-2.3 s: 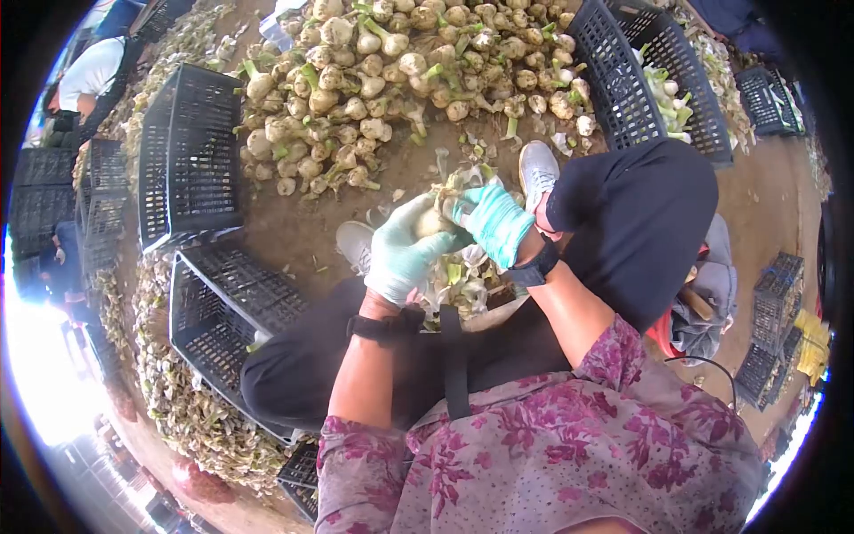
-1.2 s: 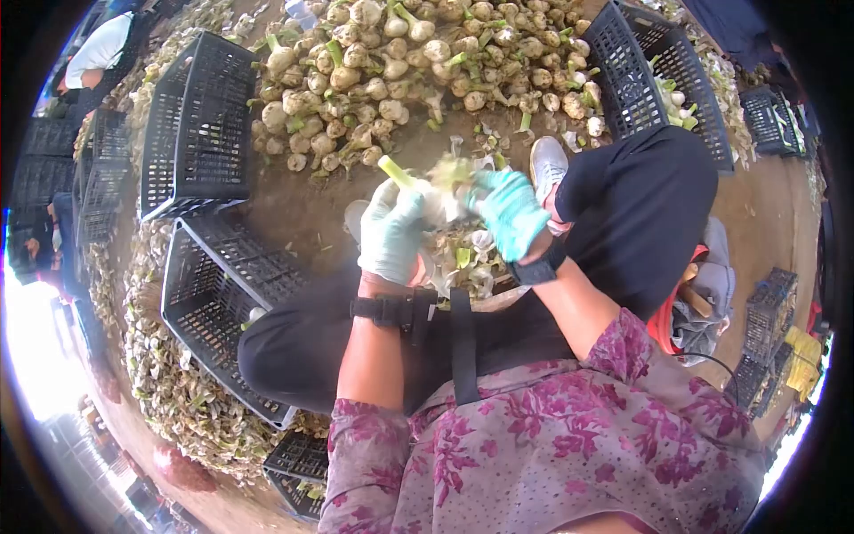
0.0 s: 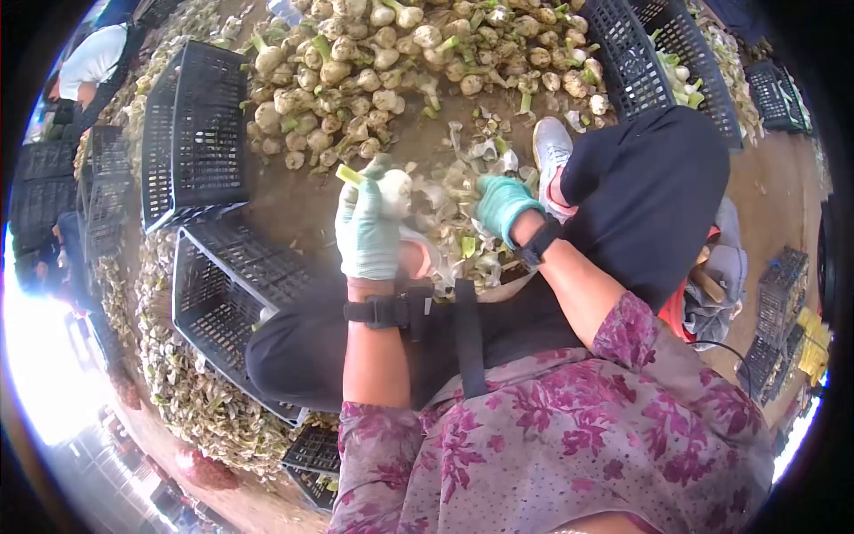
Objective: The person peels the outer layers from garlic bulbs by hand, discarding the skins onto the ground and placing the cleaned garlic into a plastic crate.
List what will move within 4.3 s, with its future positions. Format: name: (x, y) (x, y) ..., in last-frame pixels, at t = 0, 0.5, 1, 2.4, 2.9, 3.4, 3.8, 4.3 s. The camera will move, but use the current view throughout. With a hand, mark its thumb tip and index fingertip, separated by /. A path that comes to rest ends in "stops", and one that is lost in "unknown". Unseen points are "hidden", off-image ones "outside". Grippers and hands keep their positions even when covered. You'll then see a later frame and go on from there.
garlic bulb: (392, 191) (393, 197) (362, 198) hidden hidden hidden hidden hidden
garlic bulb: hidden hidden hidden (434, 183) (432, 184) (407, 183) (393, 190) (423, 200)
left hand: (377, 179)/(383, 166) (364, 185)/(376, 168) (311, 196)/(320, 184) (450, 195)/(435, 161) (413, 182)/(424, 162) (378, 178)/(422, 167) (375, 199)/(386, 163) (410, 209)/(415, 172)
right hand: (468, 198)/(471, 186) (465, 189)/(468, 186) (415, 221)/(406, 200) (455, 172)/(460, 174) (471, 174)/(466, 172) (453, 185)/(440, 180) (494, 155)/(490, 144) (453, 192)/(451, 171)

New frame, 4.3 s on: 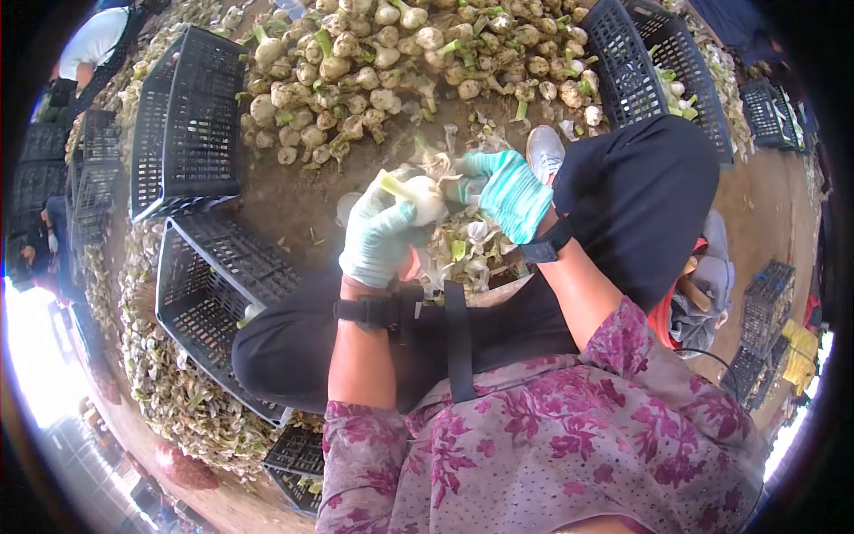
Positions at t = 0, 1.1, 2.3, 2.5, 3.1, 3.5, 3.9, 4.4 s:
left hand: (411, 207)/(415, 171) (412, 202)/(419, 175) (414, 208)/(423, 178) (411, 205)/(421, 175) (401, 187)/(417, 170) (405, 188)/(417, 177) (404, 185)/(403, 175) (398, 179)/(405, 177)
right hand: (452, 193)/(450, 172) (453, 200)/(455, 187) (456, 204)/(455, 186) (461, 204)/(464, 184) (465, 174)/(471, 170) (443, 197)/(441, 193) (445, 208)/(457, 197) (433, 205)/(440, 194)

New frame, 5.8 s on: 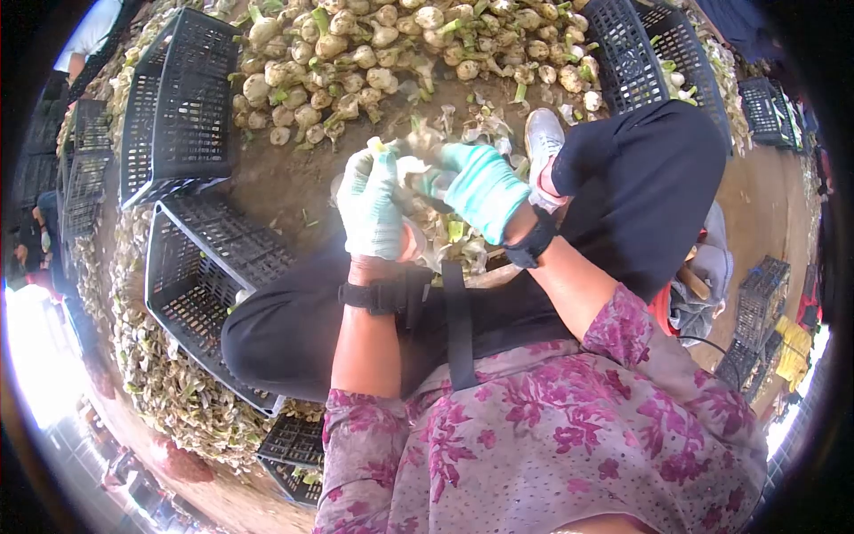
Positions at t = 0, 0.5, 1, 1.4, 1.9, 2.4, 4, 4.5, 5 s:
garlic bulb: (403, 182) (399, 175) (398, 175) (384, 182) (351, 188) (401, 195) hidden hidden hidden
garlic bulb: hidden hidden hidden hidden hidden hidden hidden (414, 106) (446, 161)
left hand: (384, 155)/(392, 147) (373, 155)/(385, 151) (366, 156)/(381, 149) (354, 157)/(381, 150) (323, 156)/(347, 153) (372, 148)/(411, 152) (395, 115)/(385, 103) (419, 113)/(401, 96) (469, 177)/(453, 135)
right hand: (427, 177)/(432, 168) (450, 168)/(459, 158) (459, 159)/(464, 157) (440, 175)/(433, 134) (455, 192)/(451, 179) (434, 186)/(427, 171) (598, 105)/(572, 79) (481, 118)/(475, 113) (463, 161)/(463, 156)

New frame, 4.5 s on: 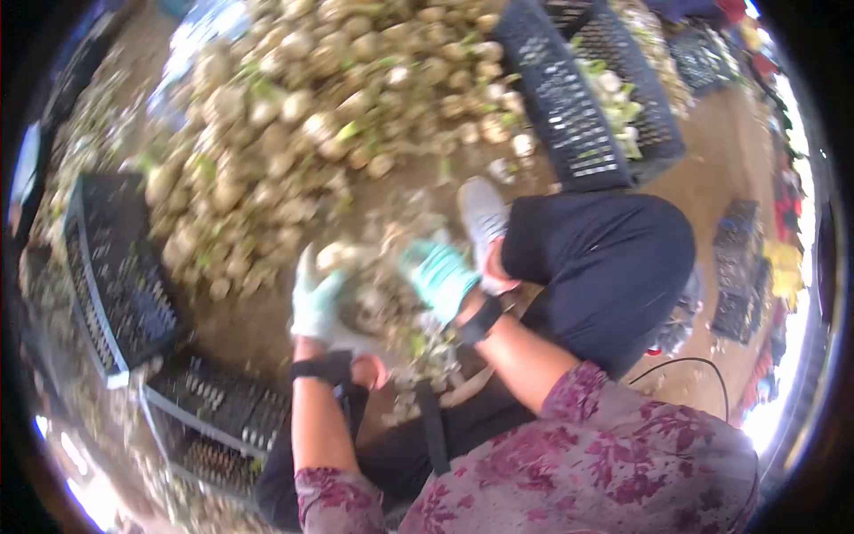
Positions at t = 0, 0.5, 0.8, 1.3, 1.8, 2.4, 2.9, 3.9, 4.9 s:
garlic bulb: (334, 259) (385, 345) (387, 379) (340, 373) (350, 402) (371, 380) (346, 398) (344, 415) (357, 387)
left hand: (341, 272)/(317, 245) (411, 361)/(383, 322) (391, 404)/(368, 351) (317, 386)/(334, 353) (351, 430)/(333, 368) (371, 412)/(357, 350) (317, 397)/(331, 366) (297, 404)/(323, 404) (335, 381)/(344, 365)
right hand: (407, 269)/(399, 260) (401, 336)/(399, 326) (415, 352)/(412, 337) (402, 368)/(394, 360) (441, 263)/(439, 251) (408, 364)/(401, 349) (395, 335)/(404, 313) (383, 400)/(353, 378) (383, 386)/(390, 366)

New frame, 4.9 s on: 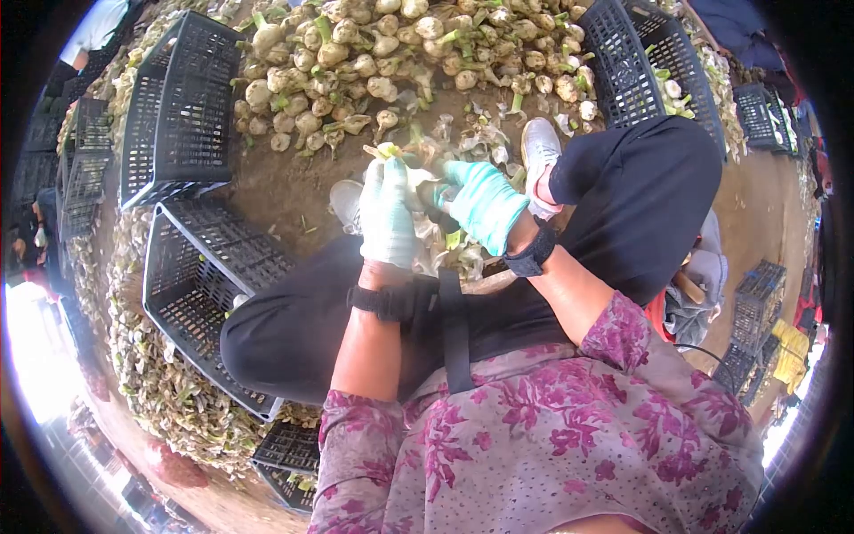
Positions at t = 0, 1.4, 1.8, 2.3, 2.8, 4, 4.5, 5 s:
garlic bulb: hidden (391, 114) (457, 114) (452, 173) (452, 178) (431, 166) (450, 180) (433, 177)
left hand: (396, 162)/(407, 156) (402, 116)/(376, 114) (454, 124)/(446, 90) (474, 186)/(455, 149) (467, 190)/(454, 153) (423, 161)/(426, 150) (436, 179)/(440, 154) (437, 170)/(434, 150)
right hand: (433, 195)/(444, 187) (498, 124)/(503, 111) (490, 146)/(478, 119) (474, 170)/(465, 157) (473, 185)/(469, 181) (483, 182)/(469, 166) (510, 158)/(509, 149) (458, 188)/(468, 182)

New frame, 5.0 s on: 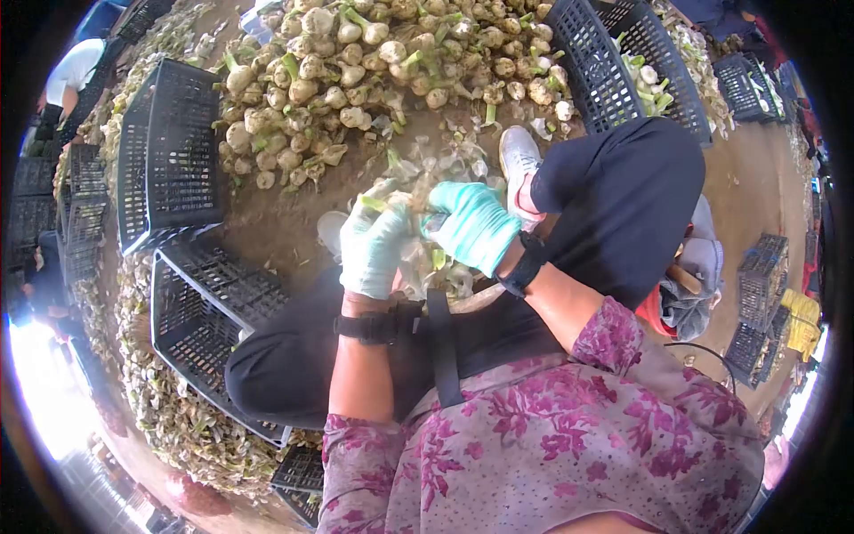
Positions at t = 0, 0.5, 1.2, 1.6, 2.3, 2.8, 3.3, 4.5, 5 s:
garlic bulb: (399, 211) (385, 217) (393, 209) (413, 170) (554, 41) hidden hidden hidden hidden
garlic bulb: hidden hidden hidden hidden (315, 165) (414, 149) (422, 205) (401, 207) (402, 201)
left hand: (400, 205)/(397, 184) (355, 198)/(385, 190) (355, 189)/(385, 186) (385, 147)/(403, 145) (321, 162)/(311, 170) (426, 170)/(413, 133) (443, 224)/(436, 195) (420, 226)/(387, 185) (385, 209)/(399, 186)
right hand: (424, 218)/(435, 210) (457, 203)/(438, 169) (424, 216)/(425, 177) (425, 174)/(429, 162) (581, 80)/(560, 60) (451, 170)/(450, 171) (443, 212)/(427, 205) (426, 211)/(433, 199) (438, 209)/(429, 189)

